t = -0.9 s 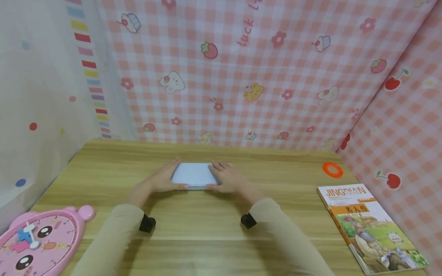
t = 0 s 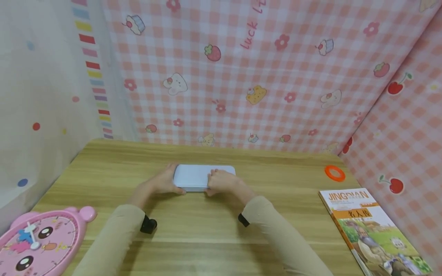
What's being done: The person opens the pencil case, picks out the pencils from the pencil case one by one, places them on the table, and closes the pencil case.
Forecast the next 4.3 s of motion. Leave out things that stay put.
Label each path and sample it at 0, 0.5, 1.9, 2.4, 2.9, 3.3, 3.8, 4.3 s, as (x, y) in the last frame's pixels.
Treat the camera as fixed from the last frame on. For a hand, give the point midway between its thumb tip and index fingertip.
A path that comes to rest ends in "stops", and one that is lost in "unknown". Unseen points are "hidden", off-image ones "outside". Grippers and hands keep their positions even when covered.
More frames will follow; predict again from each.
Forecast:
left hand: (184, 176) (185, 176) (187, 165) (185, 167) stops
right hand: (211, 186) (221, 177) (231, 158) (231, 161) (230, 163) (230, 163) (232, 162) (221, 169)

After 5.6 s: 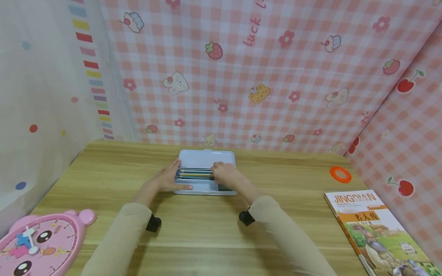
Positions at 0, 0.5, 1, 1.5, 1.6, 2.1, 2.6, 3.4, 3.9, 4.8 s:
yellow pencil: (204, 176) (220, 170) (252, 165) (268, 168) (267, 167) (263, 166) (262, 166) (265, 167) stops
teal striped pencil: hidden hidden hidden hidden hidden hidden hidden hidden (205, 172) (215, 166)
right hand: (215, 175) (236, 170) (261, 167) (274, 170) (273, 170) (269, 169) (260, 166) (218, 173) (217, 173) (228, 167)

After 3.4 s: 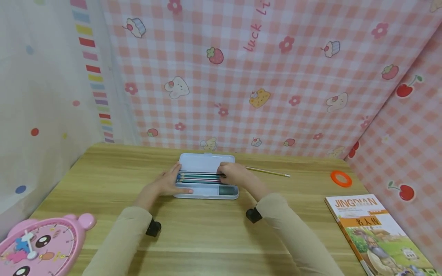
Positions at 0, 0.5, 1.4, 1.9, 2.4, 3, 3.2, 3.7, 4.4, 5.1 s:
teal striped pencil: hidden (205, 176) (216, 169) (241, 166) (265, 171) stops
right hand: (218, 176) (217, 177) (229, 170) (251, 167) (272, 173) (271, 174) (270, 173) (270, 173) (247, 168) (223, 172)

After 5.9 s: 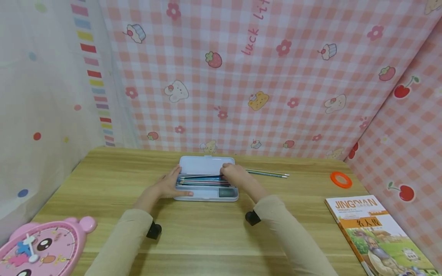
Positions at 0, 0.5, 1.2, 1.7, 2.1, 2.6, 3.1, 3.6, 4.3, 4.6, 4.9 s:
black pencil: (206, 176) (217, 173) (251, 171) (265, 177) stops
teal striped pencil: hidden hidden hidden hidden hidden hidden hidden hidden (204, 180) (207, 178) (222, 173)
right hand: (221, 175) (232, 171) (262, 172) (274, 176) (276, 176) (276, 175) (265, 172) (229, 175) (223, 179) (226, 177) (239, 171)

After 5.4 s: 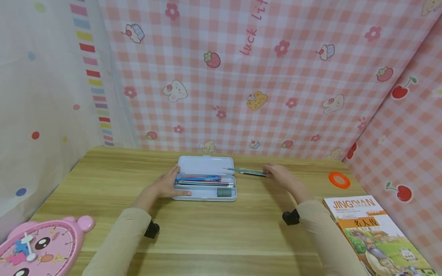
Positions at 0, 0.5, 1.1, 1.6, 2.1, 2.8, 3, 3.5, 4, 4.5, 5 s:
teal striped pencil: (248, 170) (264, 174) (265, 176) stops
red pencil: (204, 183) (204, 183) (204, 183) (204, 183) (204, 183) (204, 183) (204, 183) (204, 181) (217, 175) (239, 171) (261, 179)
right hand: (261, 173) (277, 177) (276, 178) (273, 177) (250, 175) (223, 181) (221, 181) (221, 181) (231, 176) (252, 173) (271, 179)

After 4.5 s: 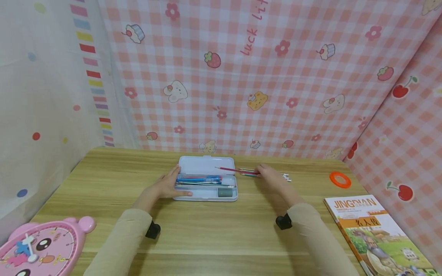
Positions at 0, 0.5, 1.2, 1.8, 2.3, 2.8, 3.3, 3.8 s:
red pencil: (240, 171) (262, 179) (266, 178) stops
right hand: (253, 173) (272, 179) (276, 177) (253, 175) (228, 180) (222, 185) stops

